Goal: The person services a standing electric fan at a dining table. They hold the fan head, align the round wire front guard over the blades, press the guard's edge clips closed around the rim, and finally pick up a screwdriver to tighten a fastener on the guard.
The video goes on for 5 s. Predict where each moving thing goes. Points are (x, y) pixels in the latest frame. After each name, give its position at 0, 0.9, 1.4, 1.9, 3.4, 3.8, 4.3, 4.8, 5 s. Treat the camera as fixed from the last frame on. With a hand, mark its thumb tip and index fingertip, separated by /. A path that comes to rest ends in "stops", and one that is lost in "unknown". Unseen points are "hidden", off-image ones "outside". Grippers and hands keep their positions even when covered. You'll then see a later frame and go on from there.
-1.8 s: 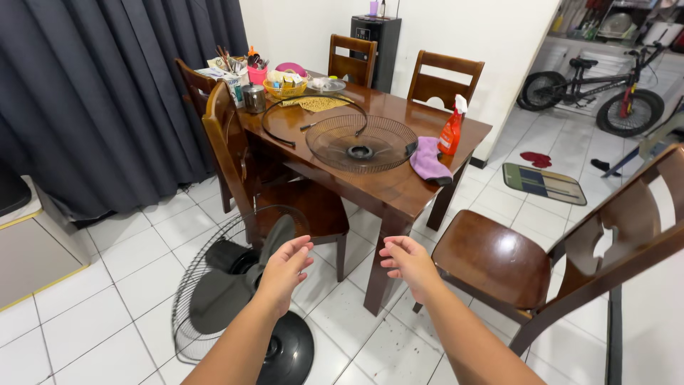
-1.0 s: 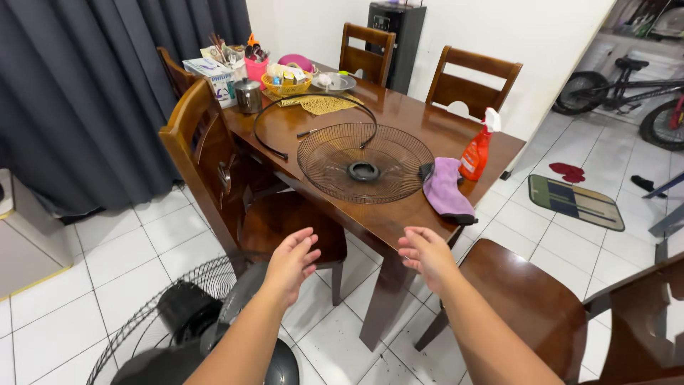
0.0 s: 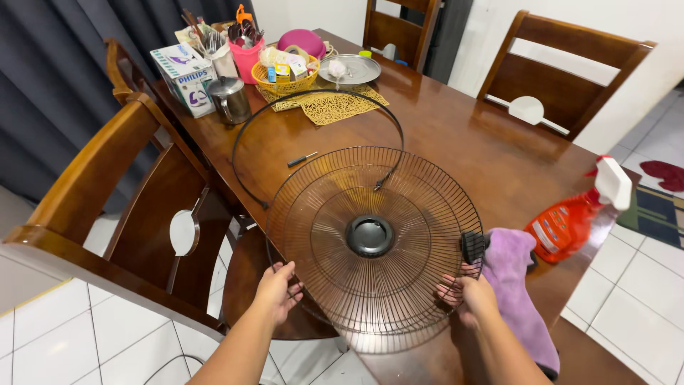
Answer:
left hand: (291, 263)/(287, 264) (220, 348)/(213, 308) outside/(94, 384) outside outside outside outside/(148, 361) (139, 339)/(163, 354) (123, 317)/(140, 333)
right hand: (457, 279)/(461, 263) (506, 304)/(501, 267) (497, 352)/(535, 290) outside (485, 335)/(464, 384) (497, 337)/outside (492, 341)/outside (483, 320)/(466, 361) (445, 282)/(432, 311)

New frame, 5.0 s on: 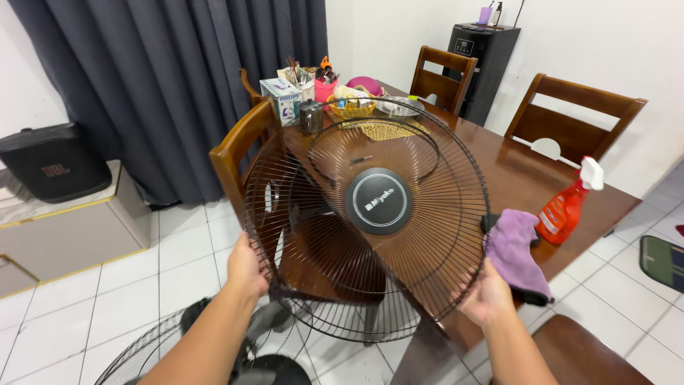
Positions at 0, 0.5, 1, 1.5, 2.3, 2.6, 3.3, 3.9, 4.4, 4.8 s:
round black wire fan guard: (378, 202) (348, 229) (324, 265) (341, 265) (434, 218) (440, 220) (445, 216) (479, 183) (483, 208) (492, 195)
thin black fan guard rim ring: (374, 119) (374, 119) (374, 119) (379, 119) (372, 127) (371, 126) (388, 119) (354, 109) (315, 150) (302, 204)
left hand: (243, 233)/(254, 245) (229, 233)/(235, 249) (219, 269)/(224, 285) (241, 261)/(247, 276) (319, 225)/(309, 210) (311, 238)/(309, 233) (313, 137)/(308, 129) outside outside (251, 32)/(258, 36)
right hand: (485, 249)/(473, 269) (438, 220)/(438, 216) (437, 215)/(426, 206) (450, 229)/(445, 226) (536, 207)/(534, 225) (548, 213)/(544, 230) (585, 204)/(571, 230) (647, 206)/(616, 234) (664, 245)/(633, 273) (679, 216)/(656, 254)

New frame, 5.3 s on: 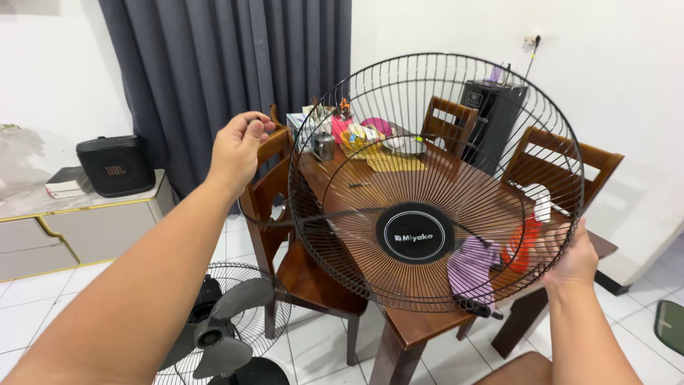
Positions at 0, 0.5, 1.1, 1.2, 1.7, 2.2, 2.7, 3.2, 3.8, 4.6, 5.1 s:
round black wire fan guard: (416, 230) (396, 223) (400, 225) (395, 239) (387, 267) (382, 271) (381, 267) (380, 272) (383, 268) (384, 259) (384, 259)
thin black fan guard rim ring: (310, 219) (331, 212) (405, 192) (406, 189) (427, 184) (413, 186) (405, 189) (394, 186) (413, 177) (412, 199) (402, 203)
left hand: (260, 119)/(270, 122) (259, 116)/(271, 118) (284, 171)/(287, 181) (290, 185)/(290, 198) (301, 240)/(299, 243) (305, 273)/(304, 267) (291, 262)/(291, 255) (286, 260)/(283, 256) (294, 259)/(291, 254) (296, 286)/(293, 277) (296, 288)/(296, 287)
right hand: (587, 210)/(568, 238) (542, 159)/(519, 175) (524, 213)/(505, 219) (520, 231)/(504, 242) (503, 297)/(499, 297) (473, 349)/(472, 335) (497, 260)/(502, 254) (501, 259)/(515, 258) (522, 274)/(524, 273) (505, 331)/(509, 329) (497, 337)/(501, 334)

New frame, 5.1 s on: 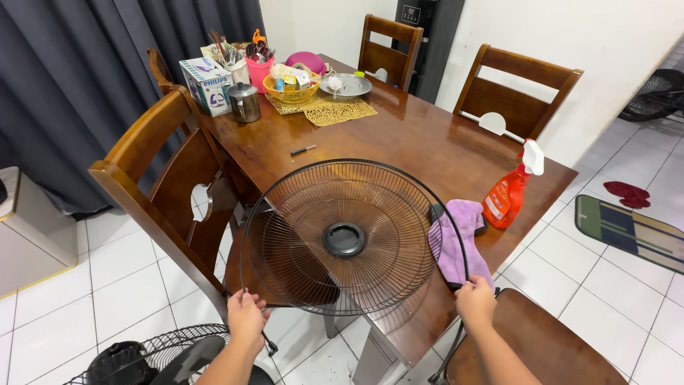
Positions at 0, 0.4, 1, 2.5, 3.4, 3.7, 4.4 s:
thin black fan guard rim ring: (351, 160) (344, 159) (340, 156) (341, 157) (338, 158) (337, 157) (342, 156)
left hand: (248, 292)/(247, 287) (256, 294)/(250, 289) (256, 302)/(250, 294) (260, 304)/(254, 296) (254, 312)/(249, 303) (251, 309)/(246, 299) (259, 301)/(255, 292)

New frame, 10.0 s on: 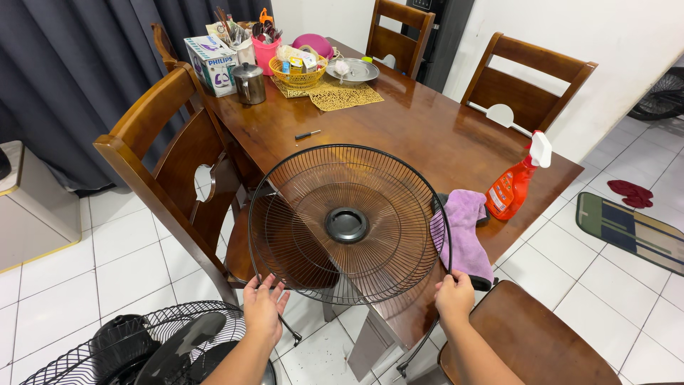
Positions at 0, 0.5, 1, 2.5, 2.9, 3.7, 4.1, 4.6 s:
left hand: (264, 284)/(261, 276) (266, 285)/(263, 275) (268, 282)/(263, 275) (271, 283)/(266, 274) (270, 284)/(264, 275) (280, 278)/(283, 272) stops
right hand: (448, 276)/(447, 271) (445, 274)/(445, 269) (446, 272)/(447, 268) (435, 258)/(438, 258) (434, 264)/(441, 263) (424, 265)/(433, 270) stops

